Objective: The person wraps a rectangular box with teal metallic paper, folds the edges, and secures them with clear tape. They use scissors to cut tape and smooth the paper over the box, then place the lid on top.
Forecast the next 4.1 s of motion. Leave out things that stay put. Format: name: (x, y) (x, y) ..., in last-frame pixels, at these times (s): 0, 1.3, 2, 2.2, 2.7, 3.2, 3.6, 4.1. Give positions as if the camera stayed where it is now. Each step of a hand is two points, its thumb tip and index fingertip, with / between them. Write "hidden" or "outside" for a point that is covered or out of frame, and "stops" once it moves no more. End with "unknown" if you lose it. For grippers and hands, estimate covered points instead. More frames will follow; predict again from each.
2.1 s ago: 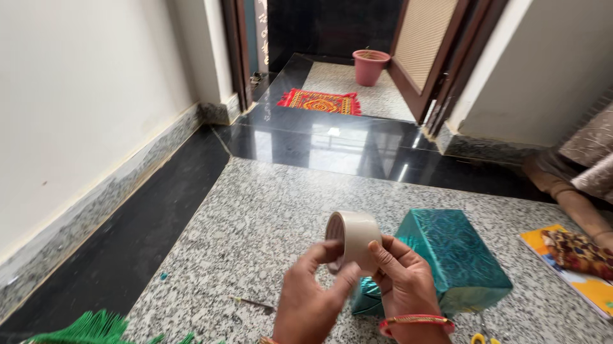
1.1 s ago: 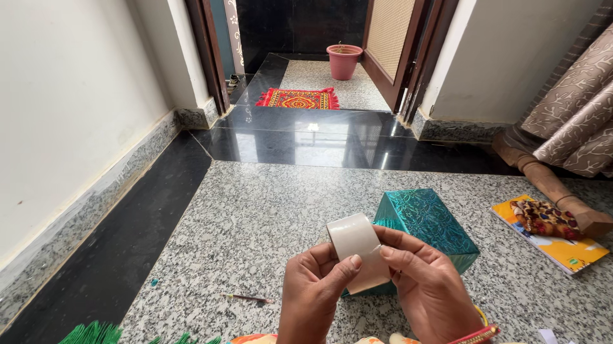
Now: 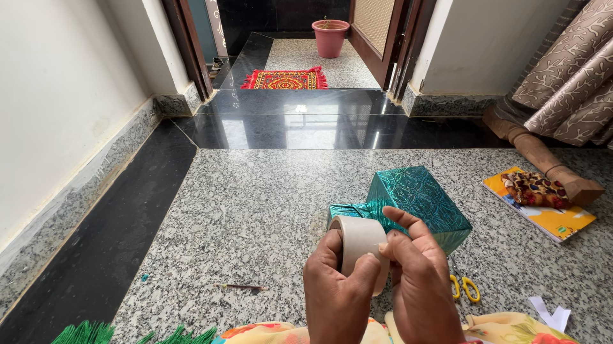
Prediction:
roll of clear tape: (359, 250) (366, 256) (359, 255) (359, 255) (350, 261) (347, 259) (350, 259) (357, 259)
left hand: (370, 255)/(370, 236) (375, 264)/(379, 248) (372, 268)/(372, 253) (371, 270)/(370, 257) (355, 267)/(360, 251) (354, 267)/(360, 251) (357, 269)/(357, 261) (362, 270)/(365, 260)
right hand: (391, 239)/(386, 213) (403, 243)/(404, 241) (384, 248)/(390, 249) (387, 252)/(388, 251) (375, 240)/(374, 243) (370, 256)/(371, 246) (376, 245)/(379, 241) (376, 230)/(380, 242)

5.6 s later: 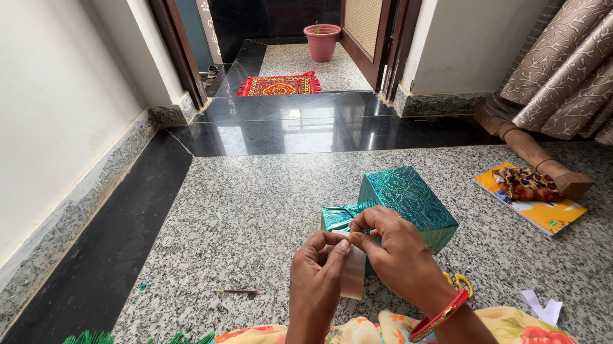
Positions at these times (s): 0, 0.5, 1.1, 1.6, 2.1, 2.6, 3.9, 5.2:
roll of clear tape: (347, 267) (361, 269) (397, 274) (441, 234) (444, 217) (468, 223) (364, 228) (376, 236)
yellow-handled scissors: (456, 281) (456, 281) (456, 281) (456, 281) (456, 281) (449, 280) (472, 242) (444, 233)
left hand: (345, 242)/(350, 244) (356, 240)/(360, 242) (390, 251)/(392, 254) (438, 211)/(438, 216) (435, 195)/(442, 198) (456, 196)/(465, 201) (348, 203)/(357, 201) (366, 210)/(377, 208)
right hand: (353, 233)/(358, 234) (369, 234)/(372, 235) (405, 239)/(406, 242) (486, 213)/(469, 210) (463, 237)/(460, 241) (454, 274)/(461, 269) (473, 245)/(479, 241) (443, 239)/(445, 232)

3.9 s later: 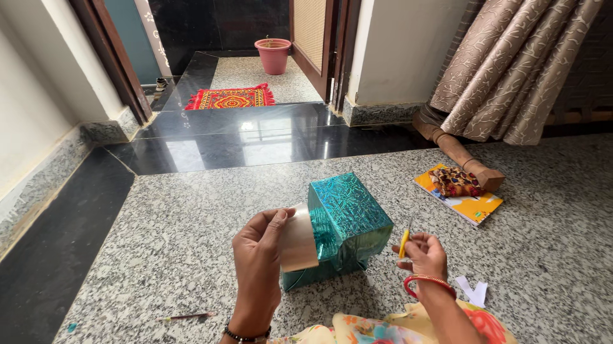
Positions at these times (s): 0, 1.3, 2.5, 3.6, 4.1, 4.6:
roll of clear tape: (297, 238) (309, 244) (308, 249) (313, 262) stops
yellow-handled scissors: (405, 240) (368, 235) (365, 238) (364, 243) stops
left hand: (280, 215)/(291, 212) (298, 220)/(310, 217) (302, 222)/(314, 223) (312, 229)/(325, 229) (311, 230)/(325, 237) (310, 228)/(324, 235)
right hand: (408, 242)/(413, 238) (372, 241)/(373, 234) (369, 259)/(374, 234) (371, 261)/(374, 235) (369, 257)/(371, 232) (367, 254)/(370, 230)

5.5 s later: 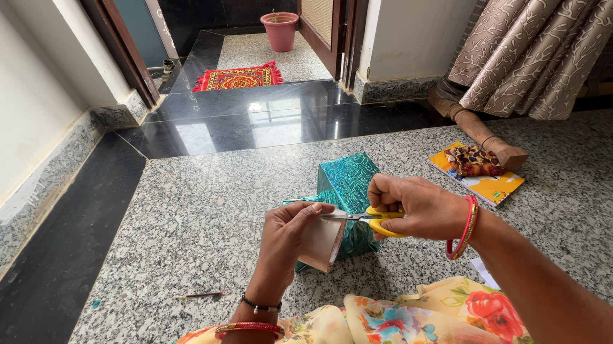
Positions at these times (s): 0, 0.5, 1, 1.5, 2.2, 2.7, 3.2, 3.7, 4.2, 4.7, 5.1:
roll of clear tape: (321, 241) (319, 242) (318, 241) (355, 241) (554, 263) (547, 261) (436, 242) (386, 223) (385, 223) (390, 237) (390, 239)
yellow-handled scissors: (369, 218) (365, 222) (363, 220) (408, 221) outside outside (531, 231) (460, 220) (456, 223) (469, 215) (459, 216)
left hand: (318, 206)/(332, 210) (316, 207)/(328, 213) (313, 207)/(327, 211) (353, 206)/(365, 212) (563, 220)/(568, 230) (559, 221)/(566, 230) (440, 202)/(451, 214) (362, 186)/(383, 186) (362, 187)/(383, 188) (382, 195)/(400, 205) (386, 197)/(403, 208)
right hand: (372, 229)/(379, 209) (370, 238)/(372, 212) (366, 234)/(371, 213) (408, 246)/(411, 213) outside outside (529, 263)/(515, 227) (451, 219)/(458, 218) (452, 221)/(456, 217) (485, 239)/(480, 197) (478, 238)/(475, 196)

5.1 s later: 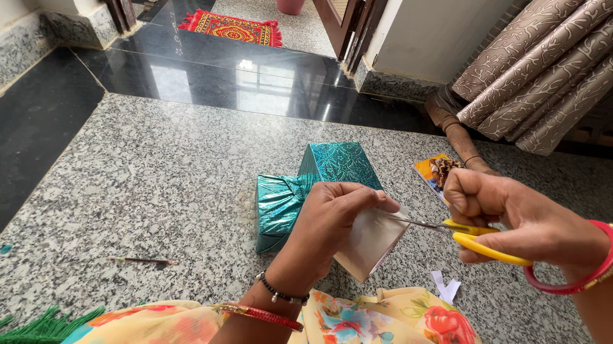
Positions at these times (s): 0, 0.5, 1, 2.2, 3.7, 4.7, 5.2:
roll of clear tape: (372, 241) (368, 244) (369, 242) (349, 220) (353, 246) (202, 231) (204, 233)
yellow-handled scissors: (454, 231) (448, 231) (442, 230) (384, 277) stops
small piece of clear tape: hidden hidden hidden hidden (392, 189) (398, 213) hidden
left hand: (378, 193)/(394, 209) (375, 194)/(390, 210) (378, 195)/(392, 212) (342, 175)/(357, 182) (360, 234)/(386, 211) (230, 227)/(231, 213) (312, 266)/(307, 225)
right hand: (460, 257)/(466, 212) (454, 253)/(469, 217) (445, 252)/(450, 215) (404, 233)/(407, 229) (411, 187)/(404, 194) (414, 210)/(406, 205) (402, 209)/(380, 204)

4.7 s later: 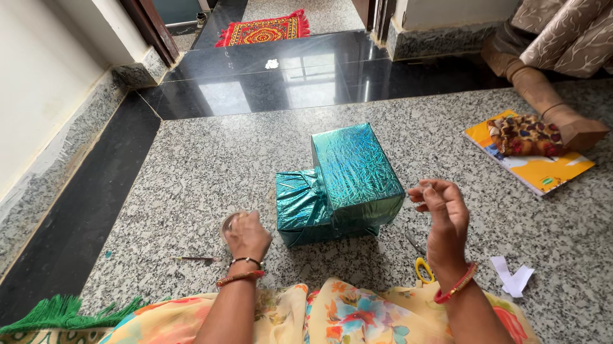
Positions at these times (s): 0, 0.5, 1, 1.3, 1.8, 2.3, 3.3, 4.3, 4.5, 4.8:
smooth teal metallic box (lid): (356, 175) (356, 175) (362, 174) (401, 166) (439, 185) stops
small piece of clear tape: (413, 195) hidden hidden hidden hidden (437, 170) (334, 195) (330, 201) stops
left hand: (257, 223)/(256, 210) (333, 256)/(323, 216) (336, 255)/(327, 213) (338, 254)/(326, 213) (343, 251)/(328, 210) (344, 245)/(330, 207) (342, 230)/(327, 205) (343, 233)/(323, 204) (344, 232)/(323, 204) (341, 227)/(322, 203)
right hand: (430, 190)/(424, 184) (423, 190)/(409, 185) (406, 185)/(399, 184) (455, 183)/(436, 179) (475, 182)/(491, 201) (436, 176)/(437, 178) (336, 195)/(336, 190) (340, 199)/(333, 198) stops

